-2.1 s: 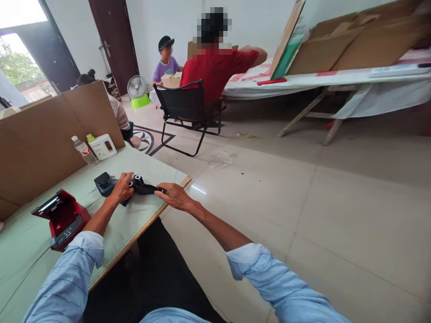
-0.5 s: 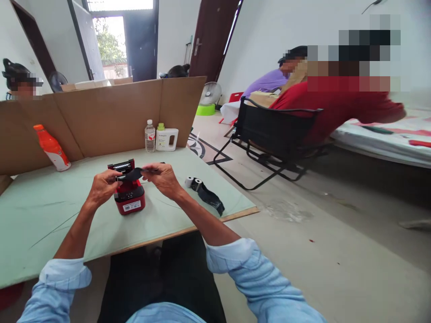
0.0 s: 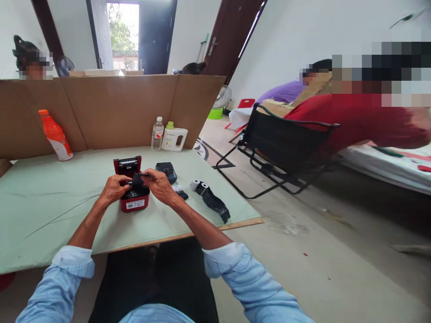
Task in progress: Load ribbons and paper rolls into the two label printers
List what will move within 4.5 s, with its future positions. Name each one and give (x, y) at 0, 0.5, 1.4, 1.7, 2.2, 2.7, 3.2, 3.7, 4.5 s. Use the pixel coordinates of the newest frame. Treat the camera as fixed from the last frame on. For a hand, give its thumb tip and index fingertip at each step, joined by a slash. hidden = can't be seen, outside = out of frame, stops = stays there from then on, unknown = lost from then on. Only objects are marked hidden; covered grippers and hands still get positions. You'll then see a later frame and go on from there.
red and black label printer: (133, 192) (133, 192) (133, 189) (132, 188) (133, 186) (133, 187) (103, 180) stops
roll with black ribbon: (136, 181) (134, 180) (131, 187) (133, 185) (133, 187) (132, 189) (101, 180) stops
left hand: (129, 186)/(133, 182) (128, 187)/(129, 189) (125, 203)/(124, 183) (127, 205)/(123, 186) (129, 204)/(123, 184) (131, 206)/(122, 182) (103, 195)/(92, 174) (101, 194)/(87, 176) (151, 189)/(150, 174)
right hand: (141, 177)/(140, 180) (138, 175)/(136, 177) (142, 201)/(131, 194) (138, 203)/(140, 180) (139, 202)/(143, 178) (138, 204)/(142, 181) (109, 195)/(115, 173) (119, 199)/(118, 184) (175, 189)/(177, 181)

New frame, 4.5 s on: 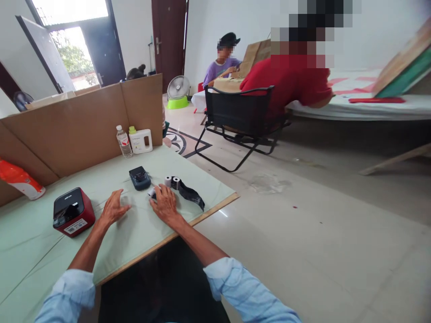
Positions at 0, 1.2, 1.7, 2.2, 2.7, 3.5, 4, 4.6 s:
small blue-grey label printer: (139, 178) (124, 205) (124, 207) stops
white paper roll with short black tail: (154, 193) (160, 199) stops
left hand: (129, 205)/(125, 190) (126, 218)/(114, 195) (121, 224)/(114, 209) (124, 225)/(116, 209) (126, 224)/(118, 210) (114, 222)/(118, 207) (113, 215)/(120, 208) (114, 217)/(120, 209)
right hand: (152, 198)/(152, 188) (128, 216)/(129, 198) (130, 221)/(130, 201) stops

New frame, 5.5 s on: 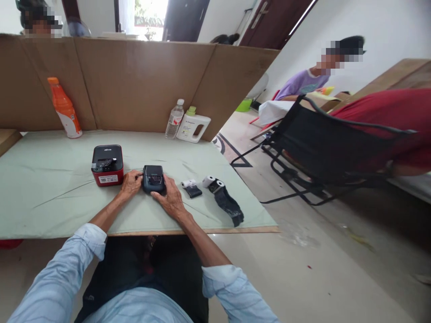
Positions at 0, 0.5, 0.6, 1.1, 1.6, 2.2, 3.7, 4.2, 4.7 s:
left hand: (141, 178)/(146, 175) (142, 173)/(145, 165) (142, 173)/(145, 164) (143, 173)/(147, 160) (144, 173)/(152, 164) (147, 172)/(151, 163) (147, 169)/(151, 162) (146, 167)/(151, 161) (146, 171)/(151, 163)
right hand: (153, 192)/(161, 173) (151, 189)/(160, 169) (151, 189)/(159, 168) (151, 189)/(161, 168) (152, 188)/(161, 167) (156, 185)/(159, 170) (161, 174)/(155, 176) (165, 170)/(159, 172) (179, 164)/(177, 171)

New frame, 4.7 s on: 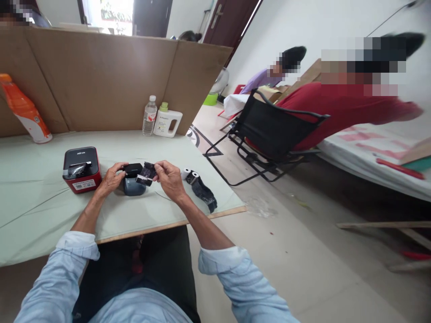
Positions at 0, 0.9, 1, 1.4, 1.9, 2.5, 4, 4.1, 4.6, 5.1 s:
small blue-grey label printer: (133, 181) (135, 178) (135, 178) (136, 179) (137, 178) (137, 177) (143, 175) stops
white paper roll with short black tail: (172, 183) (172, 183) (172, 183) (172, 183) (172, 183) (169, 179) (157, 196) (156, 196) (151, 198) (147, 200)
small roll with crinkled black ribbon: (147, 173) (154, 179) (154, 179) (157, 176) (167, 167) (172, 172) stops
left hand: (125, 173)/(129, 164) (130, 173)/(130, 164) (129, 173)/(130, 165) (130, 175)/(131, 166) (130, 173)/(131, 164) (130, 173)/(131, 164) (151, 193)/(153, 191) (150, 191)/(151, 187) (146, 191)/(146, 186) (143, 188)/(141, 186)
right hand: (154, 164)/(153, 170) (156, 180)/(153, 179) (156, 179)/(154, 179) (158, 176)/(156, 177) (166, 161)/(166, 165) (167, 185)/(169, 176) (163, 190)/(162, 199) (164, 188)/(161, 199) (159, 190)/(155, 199) (158, 200)/(156, 195)

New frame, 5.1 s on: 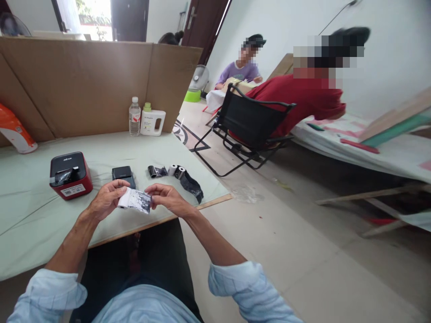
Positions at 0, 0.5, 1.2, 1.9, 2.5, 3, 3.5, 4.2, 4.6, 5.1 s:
white paper roll with short black tail: (135, 200) (135, 204) (146, 195) (146, 189) (145, 201) (151, 198) (149, 203) (138, 188) (126, 177) (124, 179)
left hand: (129, 189)/(128, 187) (133, 189)/(136, 195) (123, 183)/(121, 172) (141, 202)/(140, 179) (141, 211)/(148, 202) (120, 179)/(121, 169) (119, 179)/(121, 168) (119, 171)/(122, 166) stops
right hand: (146, 198)/(145, 194) (139, 200)/(133, 201) (144, 195)/(150, 203) (148, 194)/(145, 197) (146, 201)/(145, 201) (153, 196)/(150, 199) (150, 203)/(147, 204) (139, 187)/(137, 188) (132, 177)/(125, 179) (131, 180)/(124, 180)

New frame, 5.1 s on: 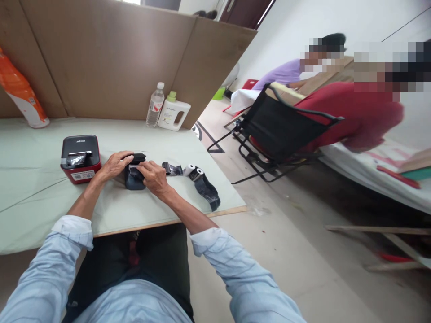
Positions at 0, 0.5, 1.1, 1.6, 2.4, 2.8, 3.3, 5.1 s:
small blue-grey label printer: (135, 172) (135, 173) (135, 174) (137, 174) (138, 174) (136, 173) (136, 172) (163, 154)
left hand: (133, 157)/(137, 154) (132, 162)/(136, 156) (131, 169)/(135, 160) (131, 188)/(133, 162) (131, 189)/(134, 163) (131, 190)/(132, 161) (131, 189)/(132, 160) (70, 166)/(36, 140)
right hand: (143, 171)/(135, 171) (139, 177)/(135, 173) (139, 179)/(135, 178) (138, 194)/(142, 162) (136, 189)/(141, 163) (135, 188)/(138, 163) (133, 185)/(138, 163) (134, 179)/(141, 160)

